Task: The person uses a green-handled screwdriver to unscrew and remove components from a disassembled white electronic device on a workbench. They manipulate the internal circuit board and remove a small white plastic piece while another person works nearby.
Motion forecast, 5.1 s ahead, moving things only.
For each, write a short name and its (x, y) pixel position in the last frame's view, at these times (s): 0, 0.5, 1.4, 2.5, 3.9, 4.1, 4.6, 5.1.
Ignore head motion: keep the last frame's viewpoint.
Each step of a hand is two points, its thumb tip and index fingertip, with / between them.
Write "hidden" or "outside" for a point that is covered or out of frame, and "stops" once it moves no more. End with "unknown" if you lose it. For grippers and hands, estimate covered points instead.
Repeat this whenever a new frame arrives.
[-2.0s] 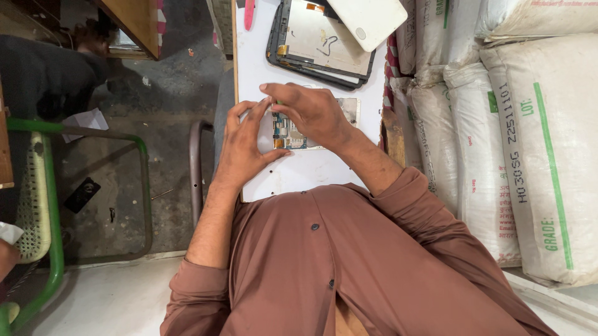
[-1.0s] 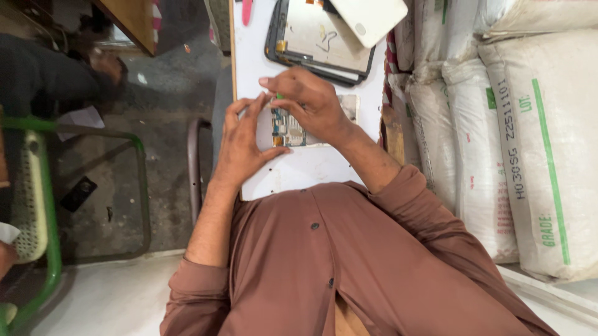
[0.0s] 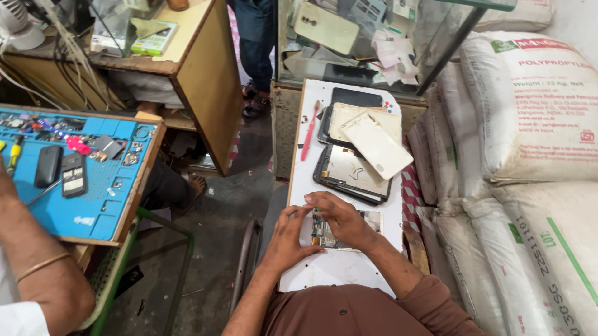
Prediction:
green-handled screwdriver: (318, 210) (315, 213) (318, 205) (351, 193) (410, 220) (403, 221) (392, 223) (404, 222)
left hand: (322, 253)/(310, 206) (321, 254)/(308, 208) (315, 235)/(307, 203) (310, 216)/(308, 206) (305, 202)/(303, 201) (308, 203)/(308, 202) (313, 206)/(315, 204) (309, 204)/(308, 201)
right hand: (319, 217)/(306, 200) (315, 220)/(306, 205) (315, 209)/(314, 198) (347, 198)/(364, 173) (404, 221)/(426, 205) (398, 222)/(416, 205) (387, 224)/(403, 205) (405, 219)/(415, 207)

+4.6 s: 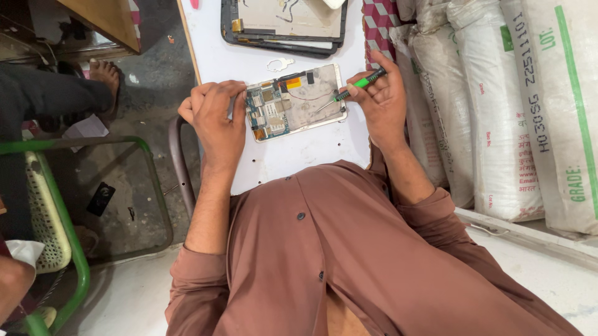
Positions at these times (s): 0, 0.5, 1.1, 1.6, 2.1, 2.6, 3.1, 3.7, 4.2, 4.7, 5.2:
green-handled screwdriver: (359, 85) (375, 79) (367, 79) (367, 84) (368, 85) (379, 86) (376, 88) (387, 95) (358, 79) (353, 69) (357, 82)
left hand: (243, 92)/(244, 88) (237, 90)/(233, 87) (234, 86)/(231, 87) (269, 66)/(265, 65) (270, 70)/(274, 60) (229, 161)/(221, 141) (209, 119)/(205, 109) (209, 103)/(204, 96) (236, 100)/(232, 96) (269, 109)/(269, 104) (233, 126)/(225, 116)
right hand: (352, 88)/(372, 54) (375, 75)/(390, 51) (368, 76)/(386, 51) (366, 80)/(384, 56) (365, 82)/(384, 58) (373, 87)/(392, 61) (373, 88)/(391, 59) (385, 90)/(408, 68) (357, 76)/(380, 53) (353, 65)/(376, 44) (344, 57)/(363, 36)

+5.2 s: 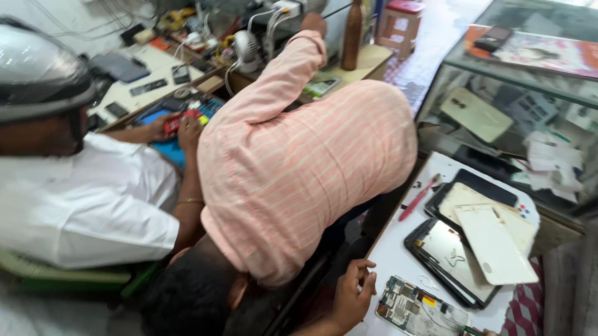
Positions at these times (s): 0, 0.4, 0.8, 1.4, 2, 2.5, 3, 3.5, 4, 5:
green-handled screwdriver: (470, 330) (472, 325) (481, 326) (487, 328) (481, 323) (479, 328) (475, 324) (474, 323) (474, 324) (472, 318)
left hand: (375, 273)/(373, 265) (360, 268)/(358, 266) (348, 263)/(343, 243) (370, 271)/(358, 244) (368, 272)/(357, 246) (368, 271)/(359, 246) (366, 269)/(357, 245) (365, 268)/(356, 245) (366, 269)/(357, 245) (371, 267)/(365, 239)
right hand: (469, 304)/(493, 303) (477, 305)/(497, 305) (485, 307)/(501, 308) (485, 318)/(518, 326) (479, 319)/(508, 320) (477, 324)/(511, 322) (474, 318)/(504, 316) (471, 319)/(501, 316) (471, 319)/(502, 318) (468, 315)/(498, 314)

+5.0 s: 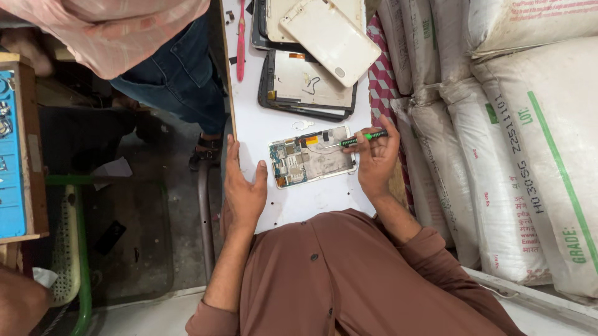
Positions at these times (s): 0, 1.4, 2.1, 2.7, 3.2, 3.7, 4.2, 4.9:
green-handled screwdriver: (363, 138) (361, 132) (363, 130) (360, 124) (356, 122) (356, 121) (349, 118) (343, 120)
opened white tablet with exposed circuit board: (312, 156) (313, 151) (313, 150) (311, 146) (307, 143) (308, 143) (302, 142) (298, 142)
left hand: (262, 163)/(235, 142) (295, 186)/(265, 138) (291, 185)/(264, 137) (289, 180)/(260, 135) (290, 178)/(258, 134) (290, 177)/(259, 135) (285, 175)/(253, 135) (282, 178)/(254, 140)
right hand: (360, 138)/(380, 118) (357, 132)/(376, 110) (360, 129)/(379, 108) (357, 120)/(376, 100) (354, 120)/(372, 101) (352, 118)/(371, 99) (344, 116)/(364, 96) (337, 117)/(356, 98)

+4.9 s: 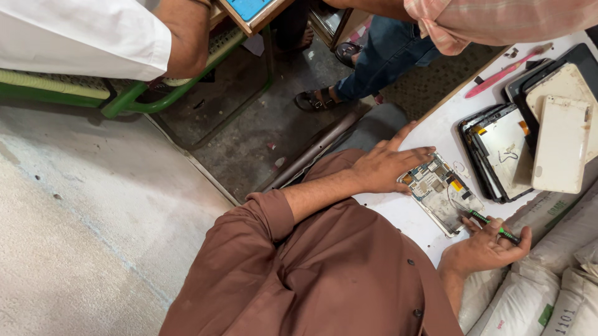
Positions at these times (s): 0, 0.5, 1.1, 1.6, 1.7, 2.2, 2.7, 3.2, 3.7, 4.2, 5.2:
green-handled screwdriver: (493, 227) (498, 234) (503, 234) (493, 228) (486, 220) (492, 200) (487, 228) (483, 226) (481, 226) (481, 225) (455, 208)
opened white tablet with exposed circuit board: (440, 193) (444, 197) (455, 193) (457, 189) (458, 190) (460, 190) stops
left hand: (407, 198)/(432, 157) (410, 199)/(433, 162) (413, 194)/(442, 154) (414, 189)/(448, 149) (414, 188)/(448, 149) (413, 185)/(453, 145) (416, 186)/(455, 144) (415, 187)/(458, 147) (406, 181)/(461, 143) (406, 181)/(465, 134) (403, 191)/(449, 147)
right hand: (499, 222)/(523, 229) (503, 229)/(528, 236) (505, 231)/(536, 239) (491, 224)/(526, 231) (484, 218)/(520, 223) (487, 200)/(526, 200) (486, 228)/(520, 232) (483, 226)/(515, 230) (481, 225)/(511, 228) (481, 225)/(512, 228) (449, 211)/(481, 203)

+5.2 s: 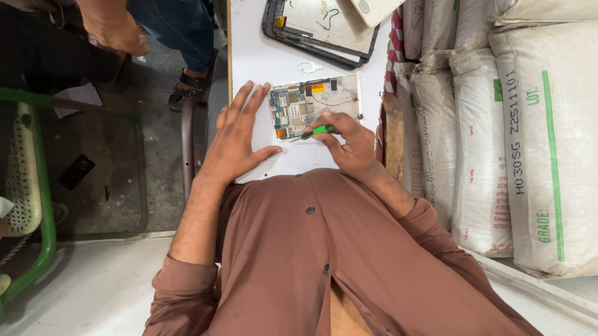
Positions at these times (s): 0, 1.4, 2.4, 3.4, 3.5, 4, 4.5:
right hand: (318, 135)/(325, 110) (283, 145)/(281, 127) (299, 156)/(265, 158) (290, 158)/(268, 155) (286, 160)/(270, 151) (297, 149)/(275, 144) (292, 153)/(273, 151)

